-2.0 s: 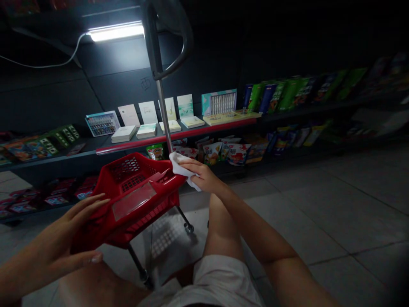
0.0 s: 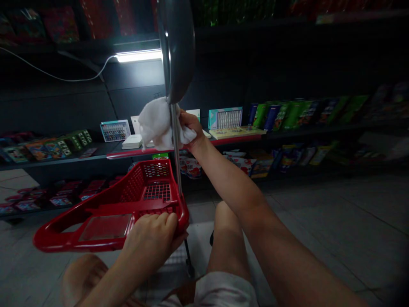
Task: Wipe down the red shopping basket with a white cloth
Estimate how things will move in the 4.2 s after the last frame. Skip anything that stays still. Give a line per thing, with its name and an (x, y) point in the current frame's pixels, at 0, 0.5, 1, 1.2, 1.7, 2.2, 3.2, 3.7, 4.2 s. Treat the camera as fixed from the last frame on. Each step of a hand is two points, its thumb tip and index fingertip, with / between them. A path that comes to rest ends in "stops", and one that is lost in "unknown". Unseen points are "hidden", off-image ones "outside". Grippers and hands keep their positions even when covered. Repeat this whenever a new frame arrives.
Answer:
red shopping basket cart: (131, 209) (138, 203) (134, 203) (136, 202) (140, 200) (140, 198) (137, 199) (135, 201) (134, 202)
white cloth: hidden (177, 153) (177, 211) (181, 211) (181, 216) (176, 241) (173, 225) (172, 187) (163, 216)
left hand: (180, 232)/(171, 229) (173, 235)/(161, 233) (160, 239)/(149, 237) (156, 240)/(147, 236) (169, 235)/(150, 234) (158, 234)/(140, 237) (141, 241)/(124, 243) (122, 243)/(111, 245) (111, 256)/(111, 238)

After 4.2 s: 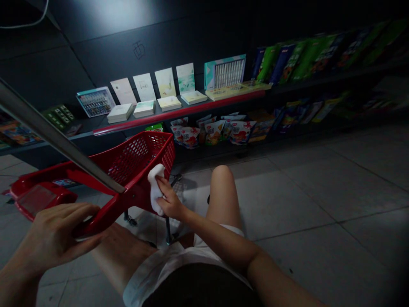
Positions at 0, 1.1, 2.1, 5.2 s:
white cloth: (156, 186) (154, 158) (161, 156) (135, 202)
left hand: (101, 228)/(100, 212) (113, 204)/(92, 208) (148, 175)/(139, 175) (141, 175)/(135, 177)
right hand: (157, 200)/(150, 181) (157, 168)/(150, 154) (165, 164)/(158, 159) (138, 196)/(138, 183)

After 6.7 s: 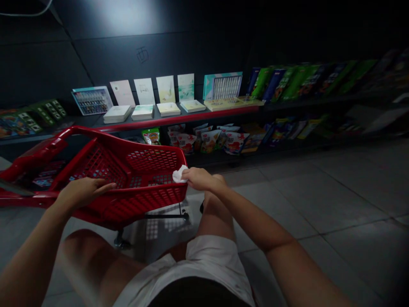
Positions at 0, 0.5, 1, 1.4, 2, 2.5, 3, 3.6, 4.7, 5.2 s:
red shopping basket cart: (115, 179) (111, 177) (106, 176) (106, 178) (112, 185) (119, 180) (115, 177) (113, 176) (112, 179) (120, 184)
white cloth: (180, 174) (173, 165) (173, 161) (171, 184) (190, 168) (189, 183) (181, 206) (162, 223) (175, 168) (185, 170)
left hand: (114, 186)/(107, 188) (103, 183)/(95, 184) (166, 198)/(157, 199) (166, 211)/(154, 212) (167, 232)/(155, 228) (177, 213)/(167, 213) (175, 199)/(167, 200) (171, 195)/(168, 198) (179, 209)/(172, 211) (185, 237)/(179, 238)
right hand: (187, 182)/(181, 183) (179, 176)/(172, 176) (177, 171)/(171, 170) (178, 193)/(171, 194) (196, 180)/(188, 171) (186, 199)/(183, 185) (175, 213)/(173, 199) (165, 231)/(159, 214) (175, 172)/(174, 169) (168, 182)/(168, 184)

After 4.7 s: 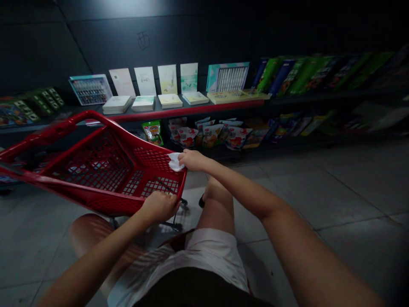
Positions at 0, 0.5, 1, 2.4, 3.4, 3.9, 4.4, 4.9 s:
red shopping basket cart: (112, 171) (120, 175) (133, 176) (169, 159) (169, 159) (169, 159) (169, 159) (167, 165)
white cloth: (176, 161) (186, 164) hidden (156, 171) (163, 179) (164, 174) (165, 163) (148, 129)
left hand: (179, 202)/(172, 204) (184, 229)/(178, 229) (184, 236)/(177, 235) (149, 168)/(151, 163) (159, 169)/(161, 170) (164, 171)/(161, 164) (152, 167)/(136, 154) (141, 172)/(141, 158)
right hand: (176, 165)/(175, 162) (169, 175)/(168, 176) unknown

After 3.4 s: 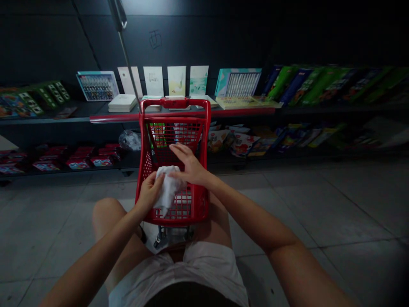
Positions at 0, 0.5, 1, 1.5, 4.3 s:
red shopping basket cart: (174, 165) (174, 165) (174, 165) (171, 172) (170, 180)
white cloth: (167, 187) (168, 181) (170, 169) (153, 130) (147, 162)
left hand: (163, 176)/(165, 177) (169, 179)/(165, 171) (156, 173)/(139, 157) (143, 177)/(145, 161) (139, 177)/(141, 169)
right hand: (172, 172)/(169, 155) (162, 173)/(162, 174) (165, 164)/(164, 161) (153, 134)/(154, 128) (144, 155)/(144, 158)

